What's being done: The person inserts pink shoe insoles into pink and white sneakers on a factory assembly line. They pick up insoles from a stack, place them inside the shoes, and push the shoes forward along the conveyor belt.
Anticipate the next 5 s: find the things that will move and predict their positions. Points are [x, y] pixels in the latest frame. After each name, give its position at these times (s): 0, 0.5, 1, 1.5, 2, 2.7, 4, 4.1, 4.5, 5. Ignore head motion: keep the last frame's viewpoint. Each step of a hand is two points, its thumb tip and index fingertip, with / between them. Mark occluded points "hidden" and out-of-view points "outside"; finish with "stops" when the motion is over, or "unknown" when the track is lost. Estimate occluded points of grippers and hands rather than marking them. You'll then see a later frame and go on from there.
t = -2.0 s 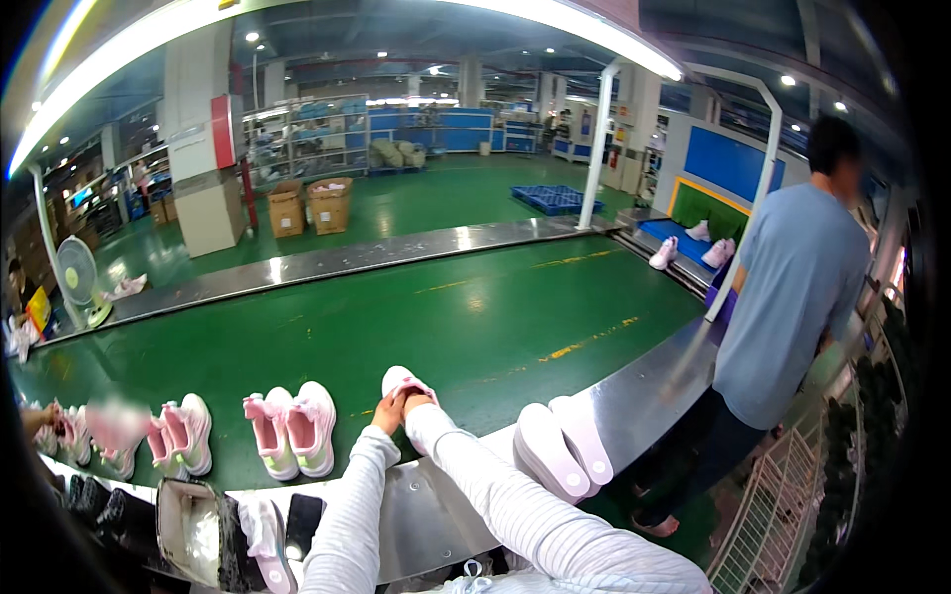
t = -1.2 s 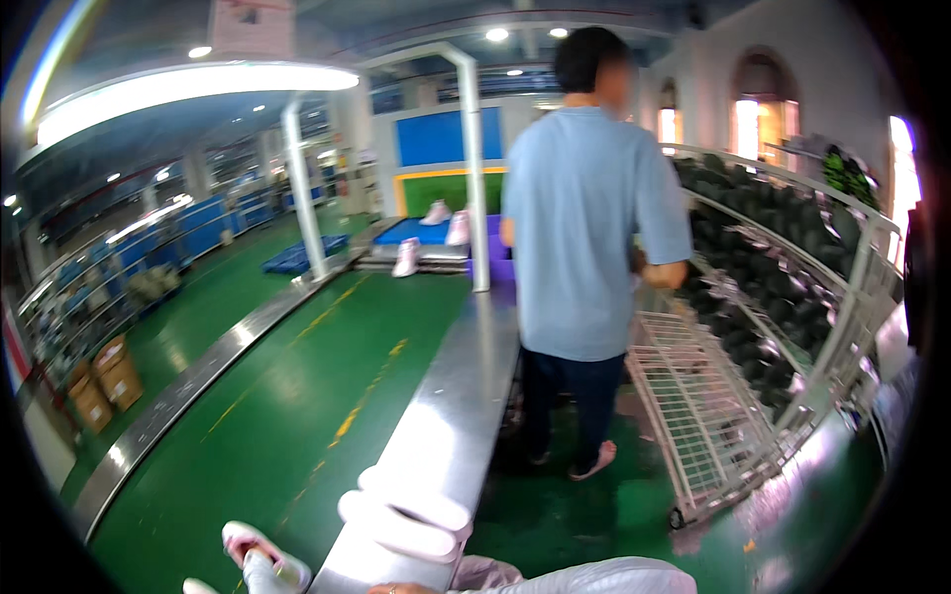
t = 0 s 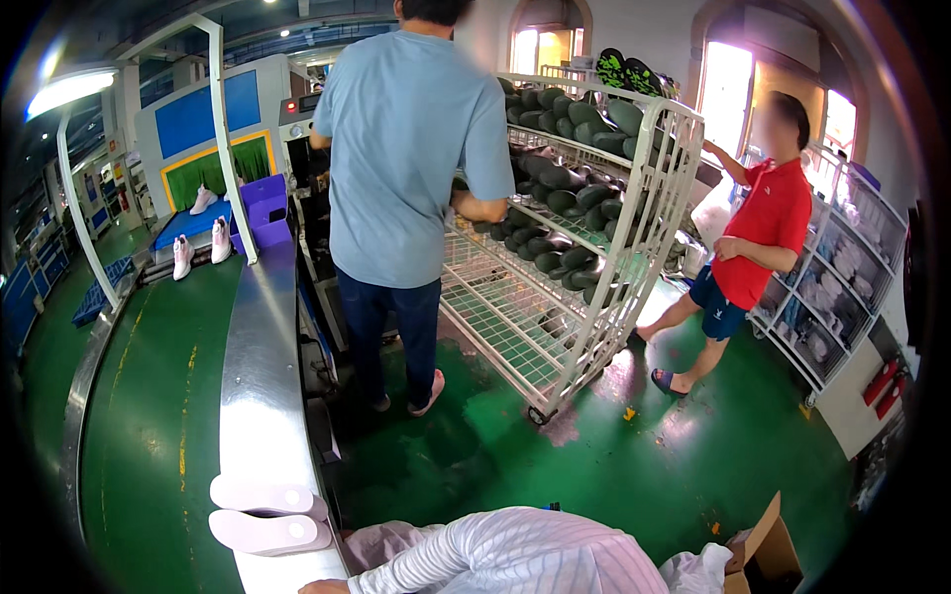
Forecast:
pink and white sneaker: hidden [255, 234] [255, 234] [179, 357] [180, 392] [200, 593] outside outside outside outside
pink insole: [267, 496] [267, 496] [267, 496] [267, 496] [267, 496] hidden [213, 589] hidden hidden hidden
left hand: [200, 584]/[195, 583] outside outside outside outside outside [188, 592]/[189, 593] outside outside outside
right hand: outside outside outside [174, 358]/[171, 339] [170, 403]/[160, 389] [199, 518]/[169, 493] outside/[206, 584] outside outside outside

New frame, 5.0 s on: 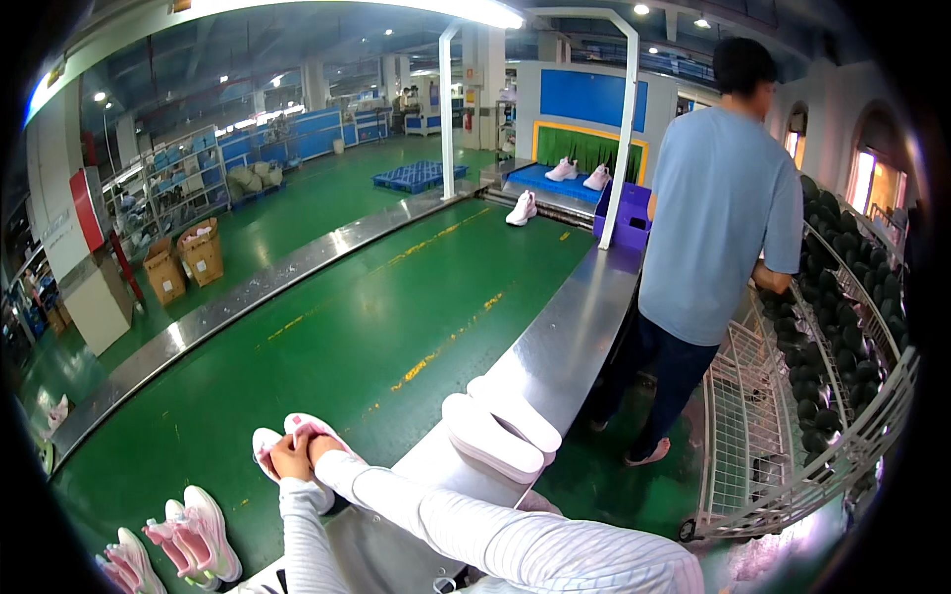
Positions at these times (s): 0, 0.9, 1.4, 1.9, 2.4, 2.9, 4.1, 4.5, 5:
pink and white sneaker: [316, 444] [310, 461] [312, 458] [307, 457] [293, 458] [298, 468] [280, 475] stops
pink and white sneaker: hidden hidden hidden hidden [487, 265] [494, 272] [359, 408] [359, 408] [366, 417]
pink insole: [492, 434] [492, 434] [492, 434] [492, 434] [492, 434] hidden [480, 429] [468, 406] [373, 407]
left hand: [303, 434]/[301, 441] [310, 454]/[300, 446] [319, 475]/[313, 469] [293, 455]/[290, 444] [262, 448]/[268, 445] [281, 458]/[285, 457] unknown
right hand: [305, 457]/[302, 447] [456, 512]/[449, 501] [459, 505]/[452, 494] [462, 498]/[459, 491] [480, 341]/[475, 340] [497, 256]/[491, 253] [499, 444]/[490, 410] [482, 421]/[479, 399] [405, 403]/[407, 397]

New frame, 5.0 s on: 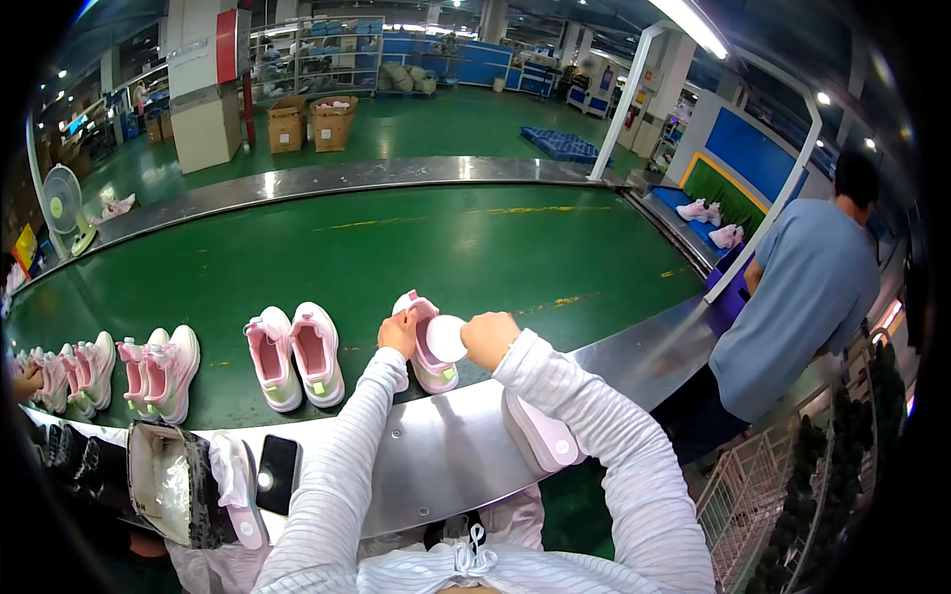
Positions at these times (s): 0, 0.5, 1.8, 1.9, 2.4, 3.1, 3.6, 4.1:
pink and white sneaker: [425, 342] [417, 333] [400, 344] [403, 340] [406, 347] [386, 343] [385, 340] [391, 334]
pink and white sneaker: hidden hidden hidden hidden hidden [775, 324] [775, 324] [605, 275]
left hand: [413, 309]/[411, 316] [414, 326]/[413, 317] [390, 361]/[388, 361] [389, 360]/[388, 361] [386, 374]/[389, 373] [353, 303]/[359, 305] [343, 316]/[343, 319] [157, 499]/[154, 501]
right hand: [472, 348]/[476, 344] [418, 335]/[422, 339] [458, 455]/[455, 450] [459, 451]/[455, 447] [461, 448]/[457, 444] [467, 450]/[464, 446] [592, 306]/[585, 304] [615, 286]/[620, 275]

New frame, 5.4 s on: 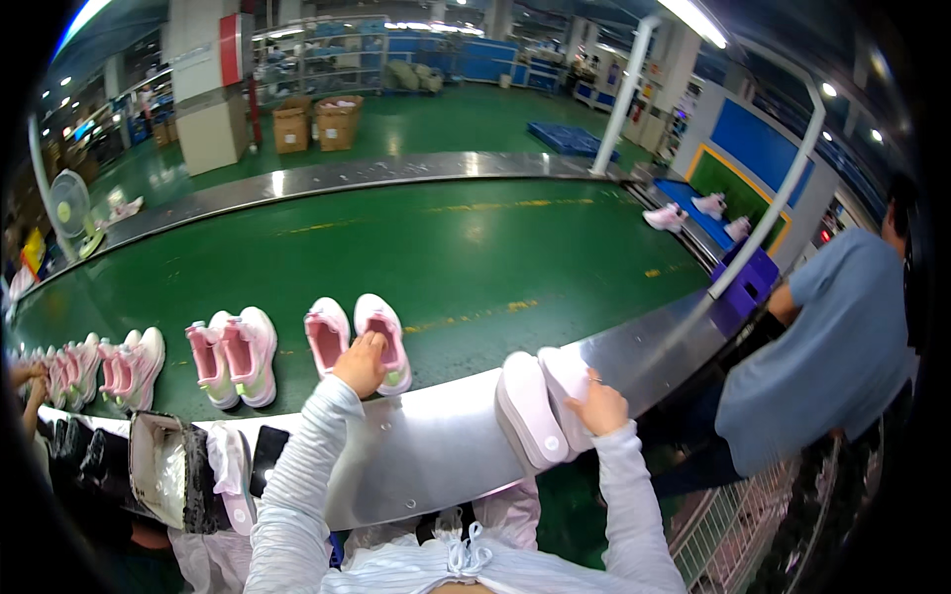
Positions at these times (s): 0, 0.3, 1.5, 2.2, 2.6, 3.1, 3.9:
pink and white sneaker: [383, 342] [381, 345] [375, 329] [365, 341] [363, 348] [355, 350] [344, 345]
pink insole: [568, 385] [479, 350] hidden hidden hidden hidden hidden
left hand: [381, 363]/[381, 345] [379, 329]/[367, 303] [375, 328]/[368, 313] [367, 360]/[362, 358] [349, 369]/[343, 367] [342, 367]/[337, 364] [332, 336]/[328, 330]
right hand: [567, 402]/[591, 370] [493, 370]/[492, 370] [369, 339]/[377, 342] [442, 471]/[438, 466] [436, 472]/[429, 466] [435, 474]/[431, 464] [454, 475]/[452, 468]

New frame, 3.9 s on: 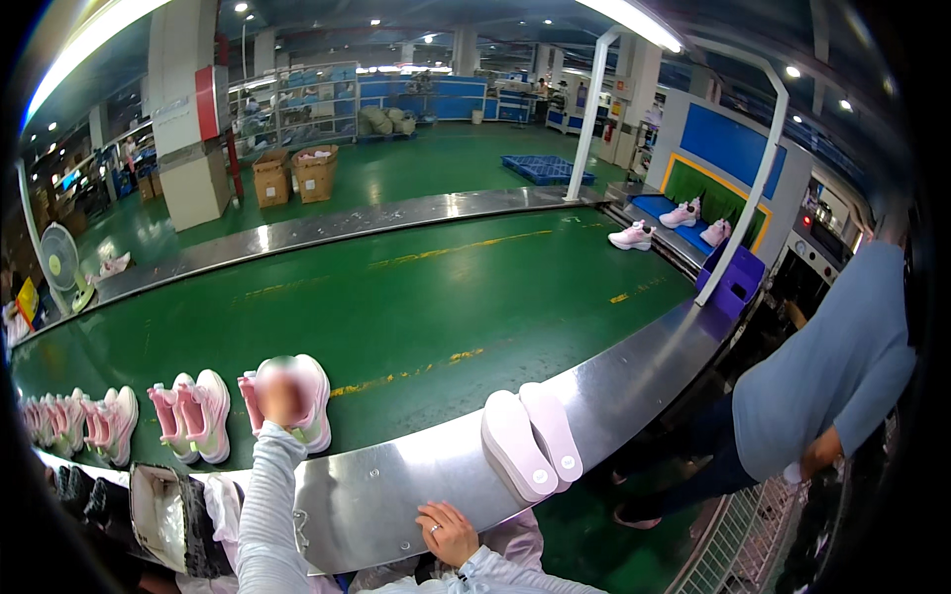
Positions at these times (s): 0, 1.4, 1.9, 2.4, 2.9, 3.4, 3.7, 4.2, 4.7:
pink and white sneaker: hidden [597, 284] [590, 283] [385, 383] [417, 371] [426, 374] [431, 372] [413, 369] [411, 368]
pink insole: [519, 443] [519, 443] [519, 443] [519, 443] [535, 420] [480, 374] hidden hidden hidden
left hand: [301, 391]/[298, 386] [148, 558]/[137, 553] [155, 537]/[148, 533] [436, 408]/[412, 383] [422, 392]/[416, 382] [423, 362]/[410, 347] [417, 356]/[412, 352] [399, 366]/[401, 357] [398, 373]/[403, 362]
right hand: [423, 527]/[421, 521] [611, 304]/[617, 288] [595, 280]/[598, 271] [451, 404]/[440, 388] [534, 447]/[546, 403] [498, 401]/[500, 389] [430, 382]/[438, 377] [409, 376]/[408, 371] [398, 384]/[400, 381]

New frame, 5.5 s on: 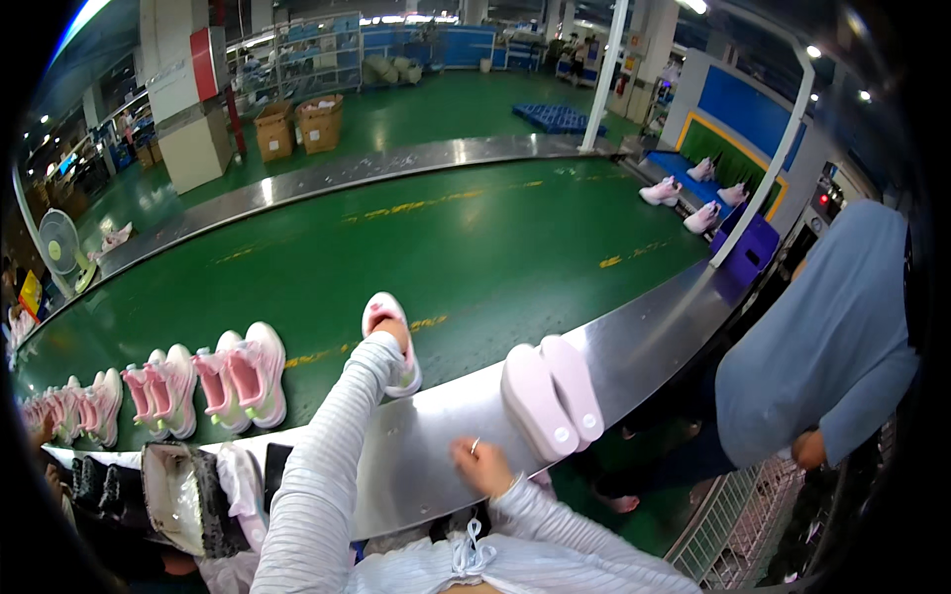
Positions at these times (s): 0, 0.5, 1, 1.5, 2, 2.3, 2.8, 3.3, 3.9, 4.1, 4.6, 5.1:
pink and white sneaker: hidden hidden hidden hidden [644, 222] [644, 222] [609, 237] [475, 310] [452, 325] [452, 328] [446, 325] [438, 342]
pink insole: [572, 386] [572, 386] [572, 386] [572, 386] [572, 386] [572, 386] [572, 386] [572, 386] [598, 358] [620, 354] [481, 313] hidden
left hand: [401, 343]/[396, 345] [402, 352]/[394, 354] [379, 376]/[380, 374] [396, 360]/[391, 355] [396, 394]/[380, 373] [400, 393]/[383, 371] [407, 396]/[388, 379] [407, 376]/[385, 355] [443, 316]/[425, 291] [427, 300]/[423, 301] [432, 301]/[432, 300] [457, 299]/[454, 304]
right hand: [459, 448]/[456, 447] [468, 447]/[465, 444] [464, 445]/[459, 444] [476, 436]/[469, 438] [679, 269]/[648, 282] [642, 233]/[638, 233] [603, 266]/[604, 248] [460, 350]/[450, 334] [593, 382]/[611, 347] [601, 369]/[621, 340] [482, 327]/[474, 323] [445, 315]/[441, 307]

